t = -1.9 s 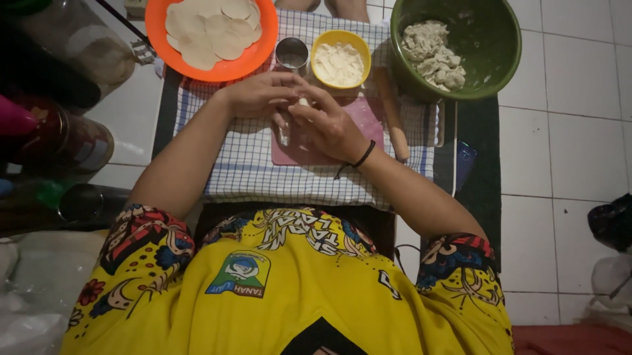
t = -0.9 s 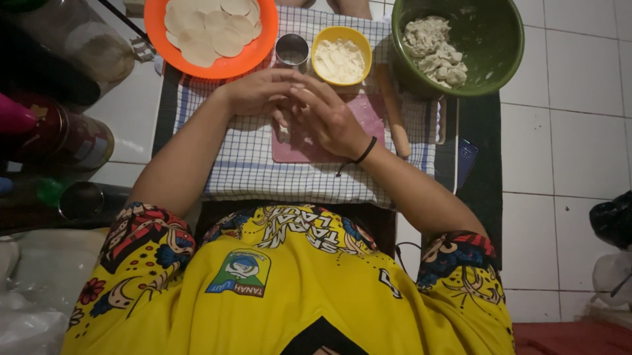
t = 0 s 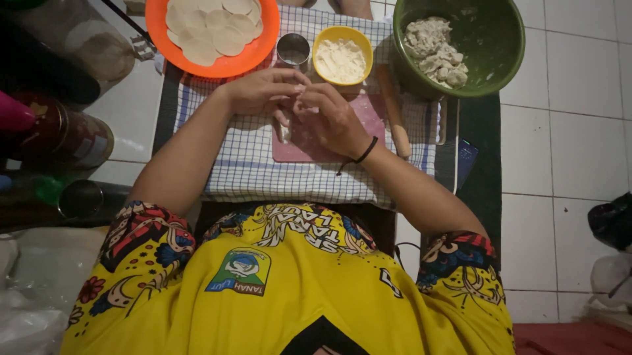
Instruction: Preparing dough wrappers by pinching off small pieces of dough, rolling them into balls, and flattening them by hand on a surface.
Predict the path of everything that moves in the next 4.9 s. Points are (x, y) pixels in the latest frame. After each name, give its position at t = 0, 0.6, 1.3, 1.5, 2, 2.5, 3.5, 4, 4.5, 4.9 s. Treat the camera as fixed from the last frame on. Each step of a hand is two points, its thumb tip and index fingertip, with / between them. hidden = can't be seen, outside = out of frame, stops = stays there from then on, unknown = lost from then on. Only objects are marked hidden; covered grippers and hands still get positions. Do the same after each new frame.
left hand: (296, 87)/(309, 84) (295, 87)/(309, 86) (297, 87)/(311, 86) (295, 87)/(308, 86) (296, 87)/(309, 86) (297, 87)/(311, 86) (297, 91)/(312, 87) (301, 72)/(314, 85) (299, 72)/(314, 81) (304, 82)/(311, 85)
right hand: (300, 110)/(296, 100) (309, 106)/(293, 103) (302, 108)/(297, 100) (313, 101)/(296, 81) (306, 104)/(297, 102) (310, 99)/(300, 94) (304, 106)/(298, 106) (303, 104)/(303, 75) (314, 93)/(309, 78) (313, 99)/(304, 80)

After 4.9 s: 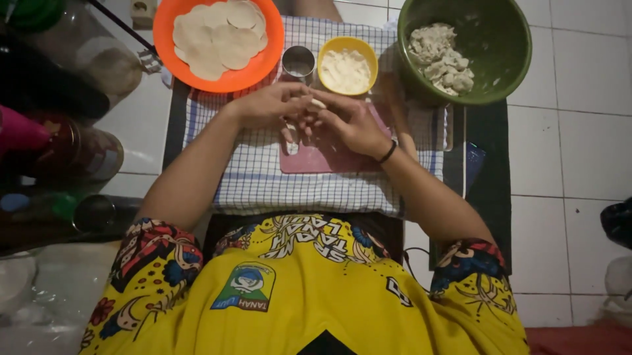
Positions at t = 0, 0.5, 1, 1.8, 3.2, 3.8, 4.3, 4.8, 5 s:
small piece of white dough: (318, 104) (322, 108) (331, 106) (333, 104) (328, 109) (323, 107) (324, 112) (328, 110) (328, 105)
right hand: (319, 116)/(310, 97) (316, 119)/(310, 98) (327, 112)/(320, 104) (329, 105)/(319, 97) (326, 112)/(321, 89) (333, 100)/(324, 85) (326, 110)/(321, 104) (329, 106)/(317, 109) (332, 97)/(323, 98)

